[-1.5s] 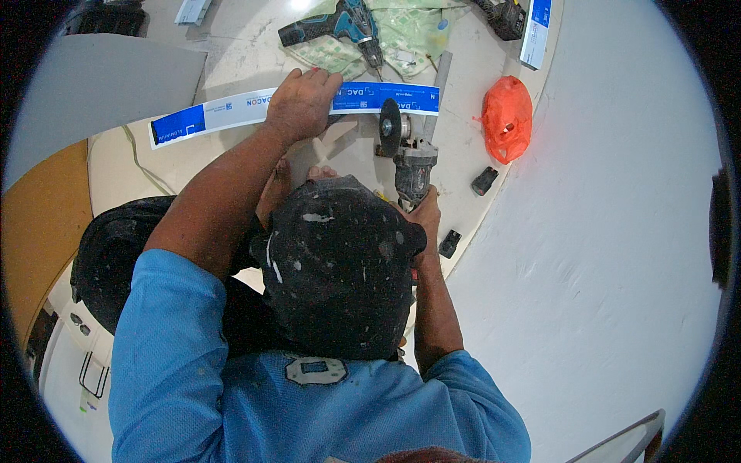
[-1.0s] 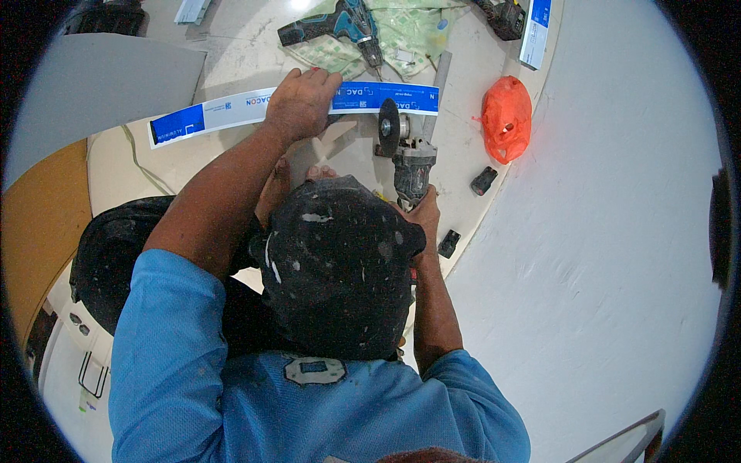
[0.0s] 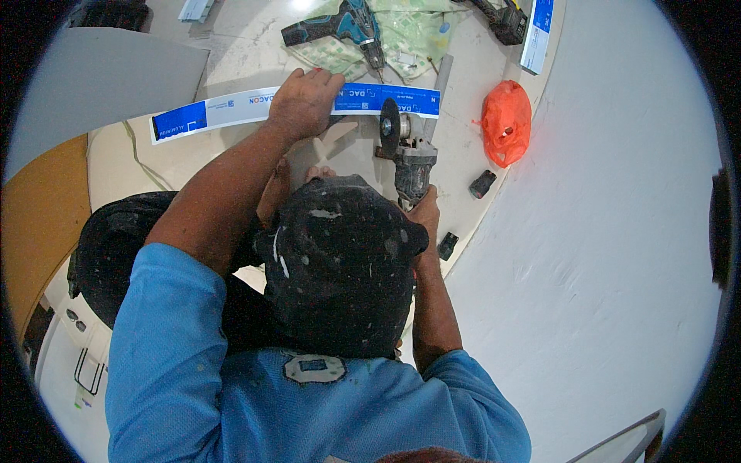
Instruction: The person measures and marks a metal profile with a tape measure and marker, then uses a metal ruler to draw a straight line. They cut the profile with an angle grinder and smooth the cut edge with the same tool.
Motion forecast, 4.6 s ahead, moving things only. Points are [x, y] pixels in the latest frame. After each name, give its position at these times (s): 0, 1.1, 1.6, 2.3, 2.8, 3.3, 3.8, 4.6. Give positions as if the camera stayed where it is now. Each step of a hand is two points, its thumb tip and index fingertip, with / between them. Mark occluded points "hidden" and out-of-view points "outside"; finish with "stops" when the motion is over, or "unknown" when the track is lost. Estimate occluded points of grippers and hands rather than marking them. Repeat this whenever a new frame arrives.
cordless angle grinder: [413, 172] [416, 168] [417, 167] [420, 163] [422, 160] [424, 155] [424, 152] [422, 145]
right hand: [390, 203]/[419, 189] [393, 197]/[421, 185] [396, 196]/[425, 183] [400, 194]/[428, 178] [403, 192]/[429, 177] [405, 189]/[431, 174] [406, 187]/[432, 173] [402, 178]/[430, 168]

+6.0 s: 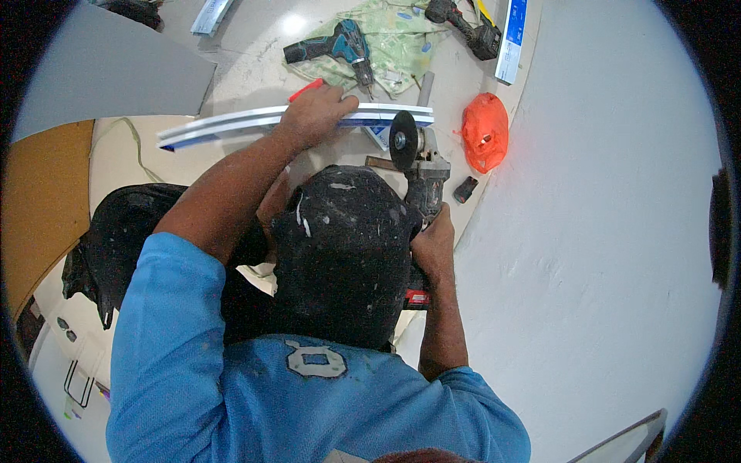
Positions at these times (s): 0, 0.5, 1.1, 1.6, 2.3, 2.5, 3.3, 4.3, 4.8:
cordless angle grinder: [425, 189] [408, 180] [409, 177] [409, 175] [409, 173] [408, 170] [409, 172] [410, 164] [409, 165]
right hand: [401, 218]/[428, 208] [383, 207]/[413, 199] [387, 206]/[414, 194] [387, 204]/[413, 194] [387, 200]/[414, 190] stops

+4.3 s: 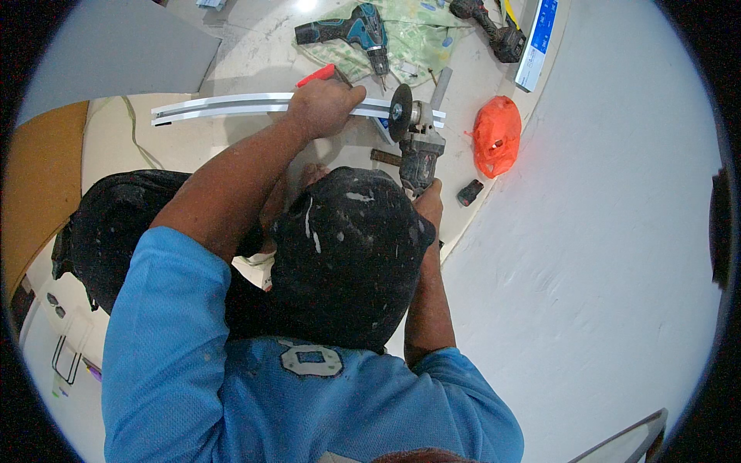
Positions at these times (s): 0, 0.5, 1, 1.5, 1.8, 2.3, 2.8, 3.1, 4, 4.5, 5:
cordless angle grinder: [419, 163] [418, 164] [435, 173] [431, 186] [414, 187] [414, 181] [413, 182] [413, 181] [414, 180] stops
left hand: [342, 117]/[350, 97] [344, 115]/[349, 96] [346, 129]/[351, 103] [346, 129]/[359, 95] stops
right hand: [395, 193]/[424, 184] [394, 195]/[422, 187] [401, 198]/[432, 188] [402, 213]/[430, 202] [391, 213]/[418, 205] [392, 210]/[419, 198] [388, 211]/[417, 198] [388, 210]/[416, 198] [391, 207]/[418, 198] stops

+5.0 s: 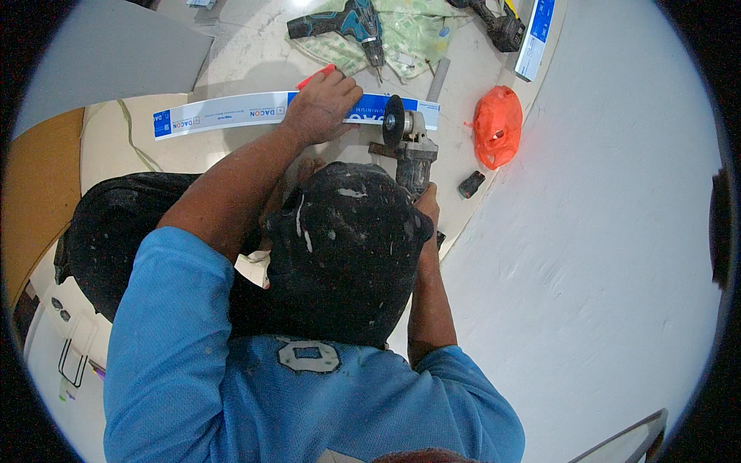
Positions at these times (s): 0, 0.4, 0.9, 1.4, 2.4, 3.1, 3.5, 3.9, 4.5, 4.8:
cordless angle grinder: [413, 169] [414, 167] [415, 167] [416, 164] [419, 163] [417, 157] [417, 155] [417, 168] [428, 188] [423, 185]
right hand: [391, 199]/[419, 189] [391, 198]/[419, 187] [392, 199]/[421, 188] [396, 197]/[422, 184] [399, 195]/[423, 185] [398, 190]/[423, 180] [399, 186]/[424, 177] [397, 201]/[423, 192] [404, 217]/[430, 205] [401, 212]/[427, 197]

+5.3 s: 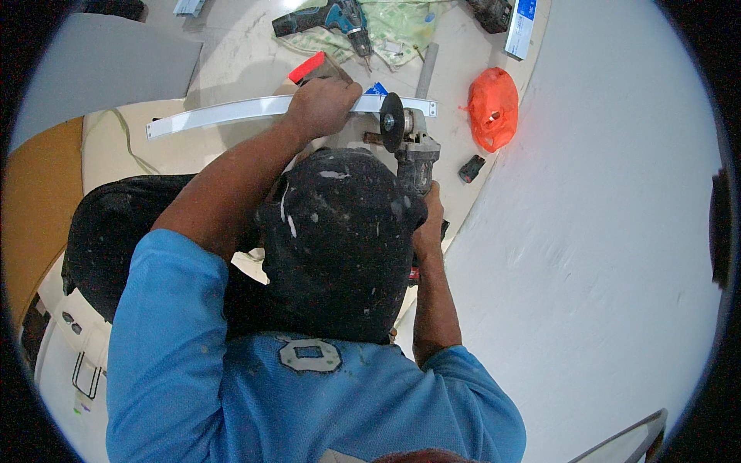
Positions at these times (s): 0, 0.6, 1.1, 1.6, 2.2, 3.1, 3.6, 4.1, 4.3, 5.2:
long aluminium profile with blue and white film: [291, 106] [291, 106] [292, 106] [291, 106] [292, 105] [292, 105] [291, 105] [298, 93] [299, 89] [283, 93]
cordless angle grinder: [415, 169] [412, 167] [412, 166] [413, 166] [414, 164] [415, 160] [412, 160] [419, 187] [422, 183] [421, 177]
left hand: [347, 113]/[349, 94] [346, 113]/[351, 93] [347, 113]/[351, 94] [347, 113]/[352, 95] [345, 114]/[351, 96] [345, 111]/[350, 96] [347, 107]/[349, 96] [347, 104]/[356, 74] [345, 105]/[355, 72] [352, 96]/[356, 79]
right hand: [389, 197]/[421, 182] [390, 193]/[417, 183] [392, 192]/[414, 185] [388, 193]/[416, 185] [390, 192]/[417, 182] [390, 190]/[418, 180] [388, 191]/[417, 182] [392, 212]/[417, 207] [390, 206]/[419, 203] [391, 200]/[424, 193]

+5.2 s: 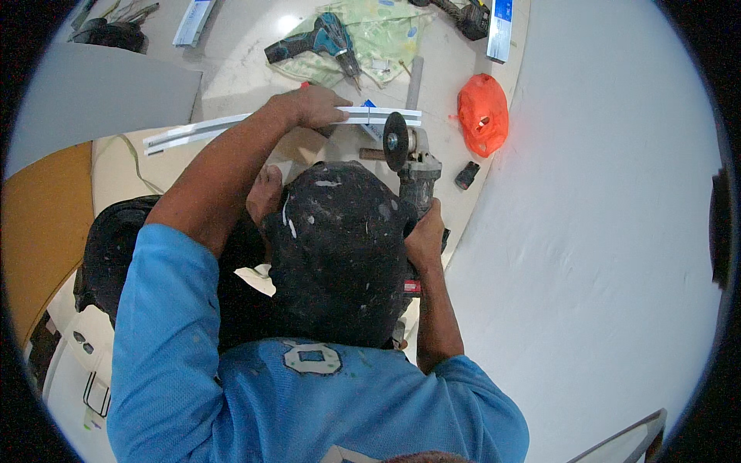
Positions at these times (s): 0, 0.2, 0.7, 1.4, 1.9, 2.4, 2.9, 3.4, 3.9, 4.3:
long aluminium profile with blue and white film: [282, 117] [294, 116] [291, 117] [292, 117] [292, 118] [292, 117] [292, 117] [290, 118] [269, 119] [272, 91]
cordless angle grinder: [417, 188] [412, 180] [408, 176] [407, 178] [405, 172] [407, 173] [406, 172] [406, 170] [403, 178] [422, 182]
left hand: [347, 116]/[349, 100] [341, 129]/[345, 106] [335, 130]/[344, 93] [341, 128]/[337, 104] [332, 128]/[338, 105] [333, 130]/[338, 107] [332, 129]/[338, 107] [332, 128]/[335, 106] [332, 125]/[342, 88] [334, 116]/[333, 91]
right hand: [389, 211]/[421, 203] [386, 207]/[416, 197] [383, 202]/[414, 192] [384, 206]/[411, 197] [381, 198]/[411, 190] [381, 199]/[412, 192] [384, 200]/[413, 193] [386, 199]/[409, 195] [386, 204]/[407, 194] [400, 206]/[424, 191]

